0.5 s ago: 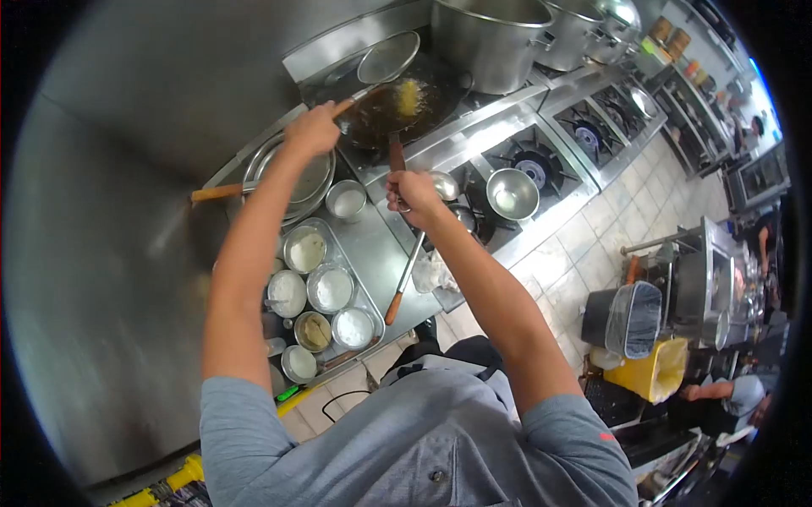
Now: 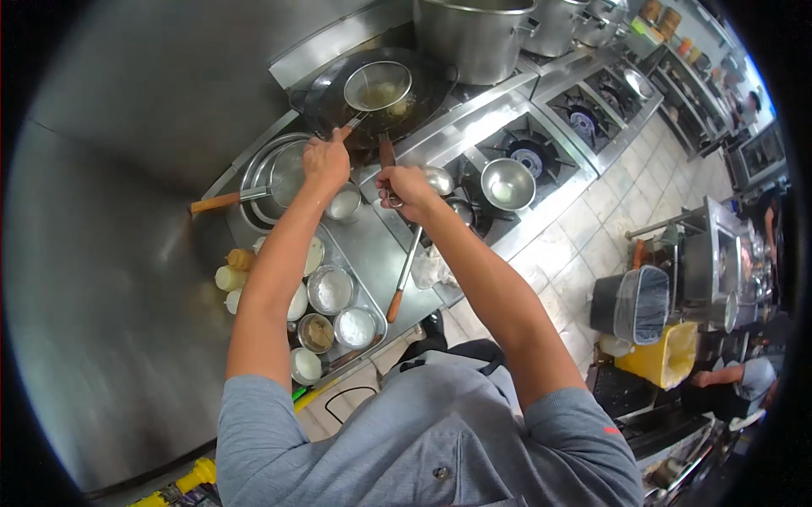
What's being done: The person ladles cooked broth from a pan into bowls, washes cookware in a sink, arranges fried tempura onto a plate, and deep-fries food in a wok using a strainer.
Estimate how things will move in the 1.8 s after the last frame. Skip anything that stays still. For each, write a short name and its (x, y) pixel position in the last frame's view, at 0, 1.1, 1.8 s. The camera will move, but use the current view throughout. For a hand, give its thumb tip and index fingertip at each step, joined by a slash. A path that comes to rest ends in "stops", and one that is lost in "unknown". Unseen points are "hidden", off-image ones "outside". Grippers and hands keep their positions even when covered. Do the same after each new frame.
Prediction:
wire mesh strainer with wooden handle: (373, 95) (385, 131) (385, 131)
metal tongs: (387, 160) (364, 169) (364, 169)
left hand: (336, 151)/(333, 131) (368, 304)/(336, 277) (442, 352)/(430, 341)
right hand: (379, 174)/(380, 178) (540, 315)/(536, 318) (524, 205)/(524, 212)

